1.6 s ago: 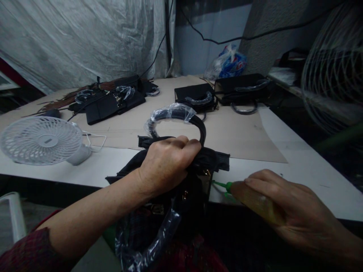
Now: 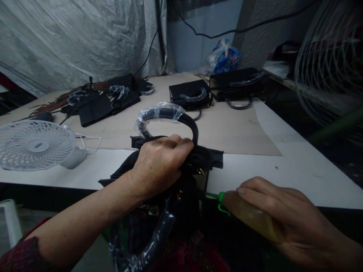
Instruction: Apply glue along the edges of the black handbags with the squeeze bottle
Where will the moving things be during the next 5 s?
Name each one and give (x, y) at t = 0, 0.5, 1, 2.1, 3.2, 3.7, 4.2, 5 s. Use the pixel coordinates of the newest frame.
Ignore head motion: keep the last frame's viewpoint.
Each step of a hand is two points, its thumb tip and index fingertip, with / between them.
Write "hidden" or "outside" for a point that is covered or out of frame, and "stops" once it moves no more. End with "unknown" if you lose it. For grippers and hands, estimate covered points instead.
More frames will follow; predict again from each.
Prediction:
black handbag with plastic-wrapped handles: (164, 196) (165, 196) (165, 195) (164, 197) (164, 199) (164, 200) (162, 198) (192, 184)
glue squeeze bottle with green nozzle: (250, 213) (253, 206) (251, 207) (255, 221) hidden (252, 216) (251, 221) (279, 183)
left hand: (177, 156)/(185, 152) (176, 157)/(185, 153) (178, 155)/(185, 152) (178, 155)/(186, 151) (176, 157)/(185, 153) (176, 158)/(184, 154) (170, 157)/(180, 150) (181, 168)/(190, 159)
right hand: (255, 210)/(236, 197) (250, 204)/(238, 191) (252, 203)/(233, 192) (254, 220)/(234, 203) unknown

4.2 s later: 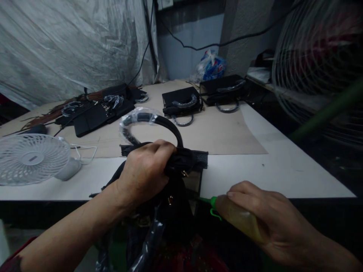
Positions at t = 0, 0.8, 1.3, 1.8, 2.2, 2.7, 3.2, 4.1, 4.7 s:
black handbag with plastic-wrapped handles: (157, 201) (183, 185) (181, 185) (181, 186) (184, 186) (183, 187) (185, 188) stops
glue squeeze bottle with green nozzle: (238, 216) (262, 179) (249, 168) (247, 171) (248, 174) (250, 174) (253, 178) (259, 187) (259, 191)
left hand: (162, 162)/(172, 154) (172, 171)/(181, 162) (174, 177)/(179, 165) (176, 174)/(180, 166) (177, 178)/(182, 169) (177, 184)/(182, 174) (179, 183)/(183, 174) stops
right hand: (239, 216)/(225, 203) (256, 180)/(259, 163) (239, 166)/(245, 162) (237, 172)/(237, 161) (241, 174)/(236, 169) (243, 175)/(241, 166) (243, 178)/(240, 169) (251, 185)/(248, 175) (250, 190)/(247, 178)

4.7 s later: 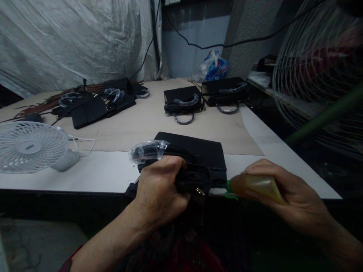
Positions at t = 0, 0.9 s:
glue squeeze bottle with green nozzle: (255, 187) (266, 207)
right hand: (246, 186)/(244, 175) (258, 204)/(252, 189)

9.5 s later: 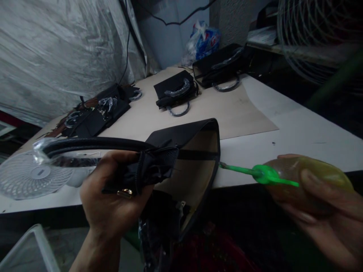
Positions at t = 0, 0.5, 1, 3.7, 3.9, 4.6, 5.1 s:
black handbag with plastic-wrapped handles: (173, 178) (162, 163) (159, 146) (169, 156) (162, 153) (172, 164) (176, 182)
glue squeeze bottle with green nozzle: (303, 184) (338, 134) outside (206, 40) (237, 56) (318, 115) (315, 128)
left hand: (146, 169)/(136, 158) (135, 142)/(134, 132) (162, 153)/(158, 165) (151, 116)/(153, 110) (144, 115)/(148, 108) (185, 124)/(180, 99) (206, 144)/(204, 138)

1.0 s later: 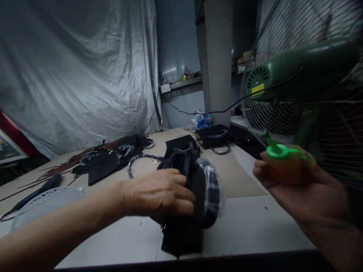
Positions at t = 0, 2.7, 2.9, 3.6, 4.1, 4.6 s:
black handbag with plastic-wrapped handles: (181, 198) (179, 209) (173, 204) (181, 218) (181, 245) (188, 254)
glue squeeze bottle with green nozzle: (286, 166) (207, 149) (221, 158) (272, 191) (280, 199) (263, 198)
left hand: (182, 204)/(180, 213) (170, 171)/(171, 166) (164, 169)/(167, 164) (193, 180)/(189, 159) (211, 201)/(208, 194) (212, 204)/(209, 195)
right hand: (299, 156)/(283, 151) (209, 135)/(204, 137) (224, 143)/(217, 145) (269, 178)/(261, 179) (272, 198)/(276, 187) (253, 196)/(255, 188)

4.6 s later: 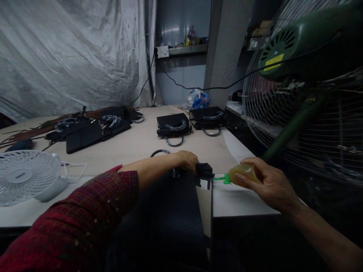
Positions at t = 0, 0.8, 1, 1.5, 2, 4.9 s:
glue squeeze bottle with green nozzle: (244, 175) (242, 175) (243, 178) (241, 176) (245, 188) (257, 208)
right hand: (236, 173)/(238, 166) (233, 176)/(236, 167) (233, 178)/(235, 168) (234, 176)/(236, 168) (237, 189)/(236, 179) (249, 214)/(245, 200)

